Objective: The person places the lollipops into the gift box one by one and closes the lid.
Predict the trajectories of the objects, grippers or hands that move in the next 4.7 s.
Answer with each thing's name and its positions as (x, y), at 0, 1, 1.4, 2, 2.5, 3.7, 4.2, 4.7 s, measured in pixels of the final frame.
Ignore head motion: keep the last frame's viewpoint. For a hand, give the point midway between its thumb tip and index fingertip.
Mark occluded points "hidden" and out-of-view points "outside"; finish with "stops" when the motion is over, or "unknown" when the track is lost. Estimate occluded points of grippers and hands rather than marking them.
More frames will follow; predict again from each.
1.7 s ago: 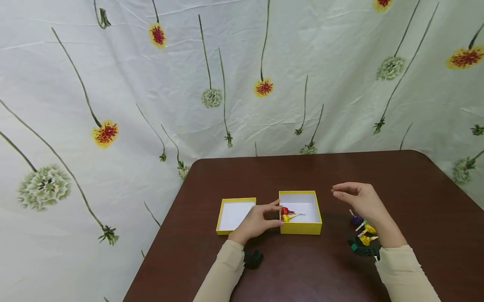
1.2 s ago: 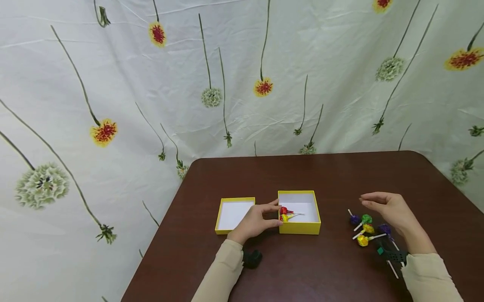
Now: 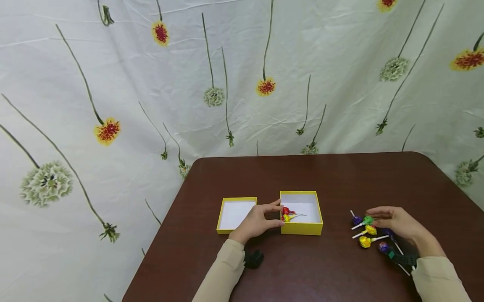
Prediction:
green lollipop: (367, 221) (364, 221) (364, 220) (363, 216) (360, 211) (348, 200) (340, 196) (328, 198)
right hand: (358, 218) (355, 220) (355, 218) (354, 215) (349, 209) (339, 194) (329, 191) (314, 193)

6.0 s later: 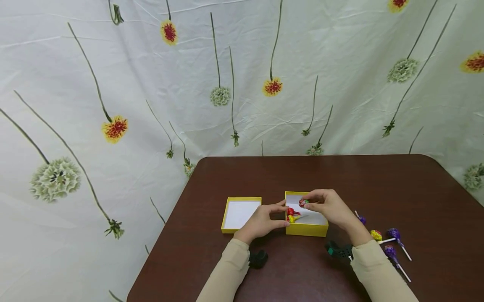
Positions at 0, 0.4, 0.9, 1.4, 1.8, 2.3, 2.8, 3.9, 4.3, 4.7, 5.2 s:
green lollipop: (304, 204) (297, 207) (296, 209) (293, 211) stops
right hand: (293, 202) (286, 205) (284, 207) (279, 209) (279, 211) (281, 210) (281, 209) (292, 200) (313, 198) (334, 201) (353, 200)

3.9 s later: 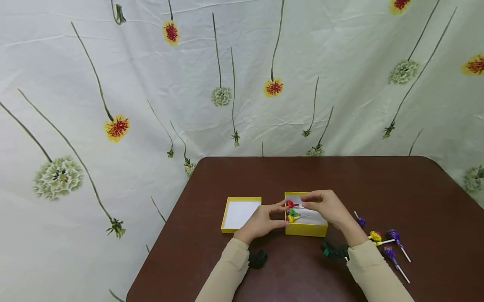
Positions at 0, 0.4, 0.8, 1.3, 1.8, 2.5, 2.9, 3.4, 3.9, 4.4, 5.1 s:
purple lollipop: (361, 221) (361, 221) (361, 221) (361, 221) (361, 221) (365, 221) (361, 220) (359, 220) (357, 216) (357, 212) (354, 211)
right hand: (292, 200) (313, 199) (334, 202) (352, 201) (358, 213) (353, 220) (351, 221) (347, 220) (345, 218) (345, 214) (343, 212)

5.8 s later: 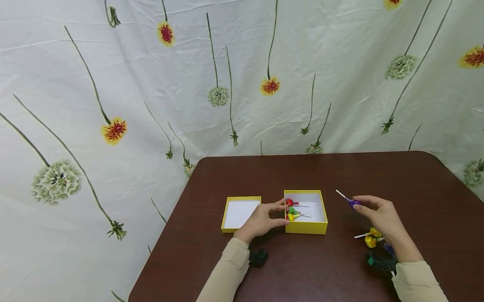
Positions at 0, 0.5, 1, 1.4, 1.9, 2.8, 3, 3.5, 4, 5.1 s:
purple lollipop: (352, 203) (350, 202) (351, 201) (348, 200) (344, 198) (332, 194) (329, 194) (320, 196) (308, 202) (296, 213)
right hand: (342, 200) (340, 200) (340, 196) (338, 195) (333, 195) (322, 190) (318, 190) (309, 192) (297, 202) (283, 213)

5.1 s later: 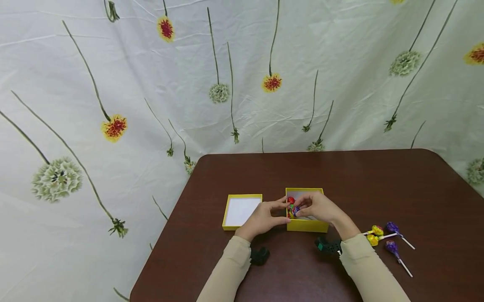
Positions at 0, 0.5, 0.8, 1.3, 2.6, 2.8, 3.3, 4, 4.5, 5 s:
right hand: (284, 211) (283, 213) (283, 214) (282, 214) (317, 204) (330, 209) (353, 217) (364, 223) (357, 228) (356, 231)

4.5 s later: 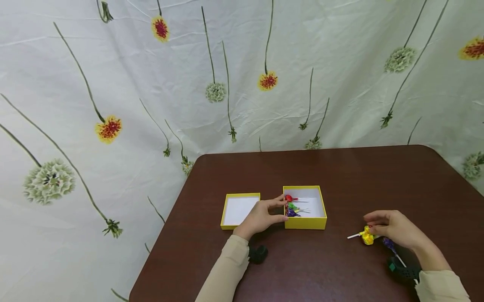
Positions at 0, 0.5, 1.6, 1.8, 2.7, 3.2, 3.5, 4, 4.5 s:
yellow lollipop: (368, 231) (366, 232) (365, 224) (363, 223) (358, 215) (355, 211) (353, 208) (351, 206) (348, 199)
right hand: (355, 225) (354, 228) (352, 225) (351, 224) (346, 214) (343, 209) (341, 207) (340, 202) (335, 193)

